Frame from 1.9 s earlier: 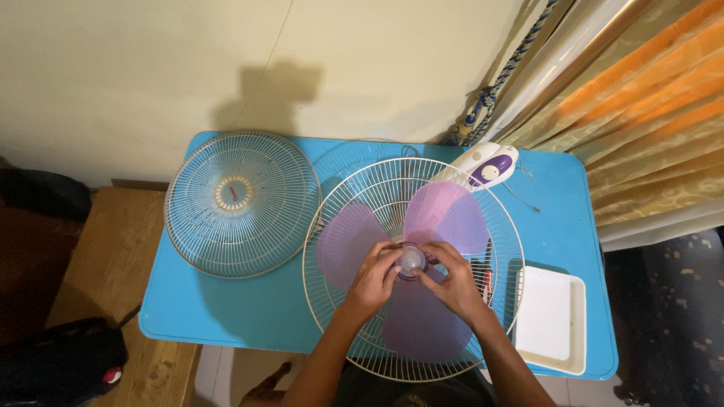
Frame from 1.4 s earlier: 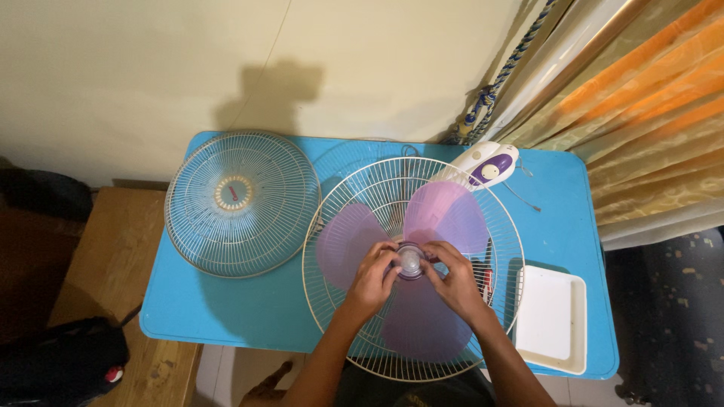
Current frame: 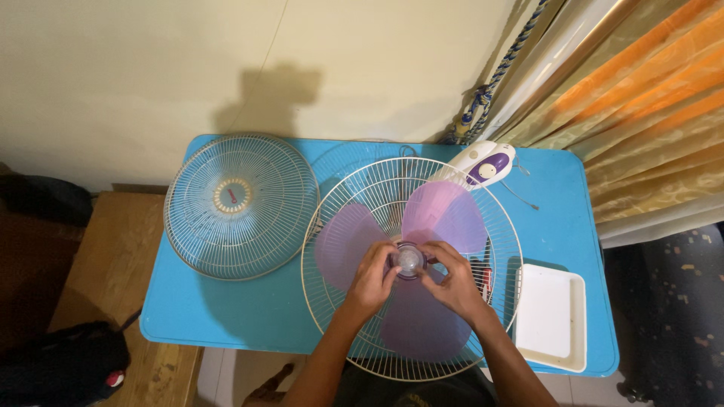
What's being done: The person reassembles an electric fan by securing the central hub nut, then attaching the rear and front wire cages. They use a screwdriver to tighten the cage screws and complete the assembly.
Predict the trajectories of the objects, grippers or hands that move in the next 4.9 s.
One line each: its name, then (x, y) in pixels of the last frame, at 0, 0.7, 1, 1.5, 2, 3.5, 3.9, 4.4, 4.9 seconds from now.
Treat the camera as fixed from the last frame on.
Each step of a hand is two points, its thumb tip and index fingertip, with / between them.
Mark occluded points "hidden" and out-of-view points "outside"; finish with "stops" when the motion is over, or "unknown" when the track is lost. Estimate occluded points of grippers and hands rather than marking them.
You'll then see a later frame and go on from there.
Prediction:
left hand: (400, 268)/(397, 255) (404, 271)/(398, 263) (403, 275)/(400, 249) (400, 271)/(420, 254) (409, 271)/(408, 256) (419, 273)/(411, 246) (404, 274)/(418, 263) (409, 275)/(412, 257) (413, 276)/(411, 246)
right hand: (423, 274)/(418, 246) (419, 265)/(418, 245) (414, 287)/(423, 244) stops

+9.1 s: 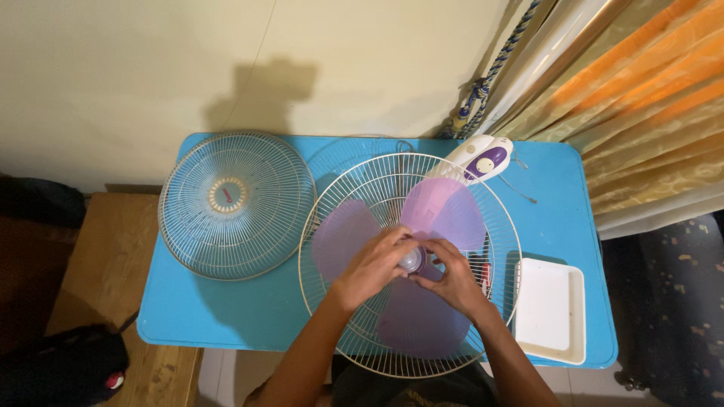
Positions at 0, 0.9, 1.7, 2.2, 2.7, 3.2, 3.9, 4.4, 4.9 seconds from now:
left hand: (406, 277)/(417, 246) (396, 266)/(411, 253) (404, 271)/(402, 254) (412, 275)/(416, 238) (409, 280)/(417, 256) (394, 273)/(408, 250) (396, 263)/(406, 252) (405, 272)/(404, 252) (412, 274)/(415, 249)

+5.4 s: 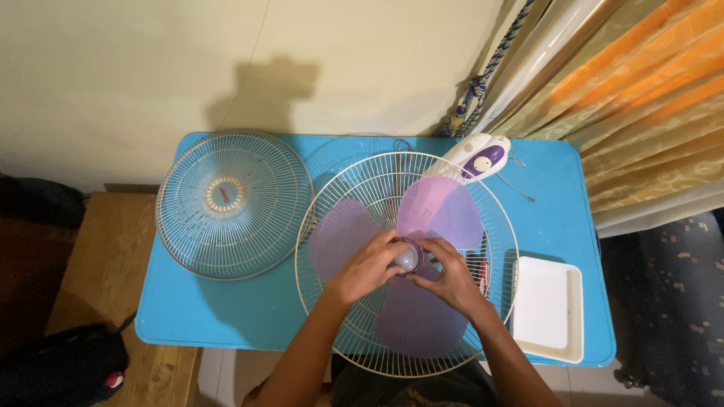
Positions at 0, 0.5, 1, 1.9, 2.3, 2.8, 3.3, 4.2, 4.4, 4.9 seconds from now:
left hand: (403, 274)/(413, 250) (395, 267)/(401, 250) (394, 264)/(397, 252) (404, 271)/(410, 247) (408, 272)/(413, 248) (404, 274)/(407, 251) (397, 272)/(398, 251) (399, 268)/(404, 244) (402, 270)/(404, 245) (407, 272)/(414, 249)

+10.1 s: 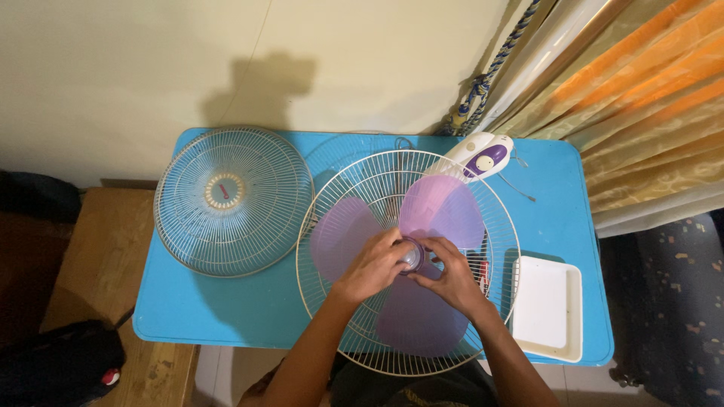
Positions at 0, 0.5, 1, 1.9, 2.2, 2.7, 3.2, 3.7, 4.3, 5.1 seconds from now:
left hand: (407, 270)/(414, 248) (409, 270)/(413, 248) (411, 271)/(408, 252) (413, 271)/(405, 252) (415, 271)/(405, 250) stops

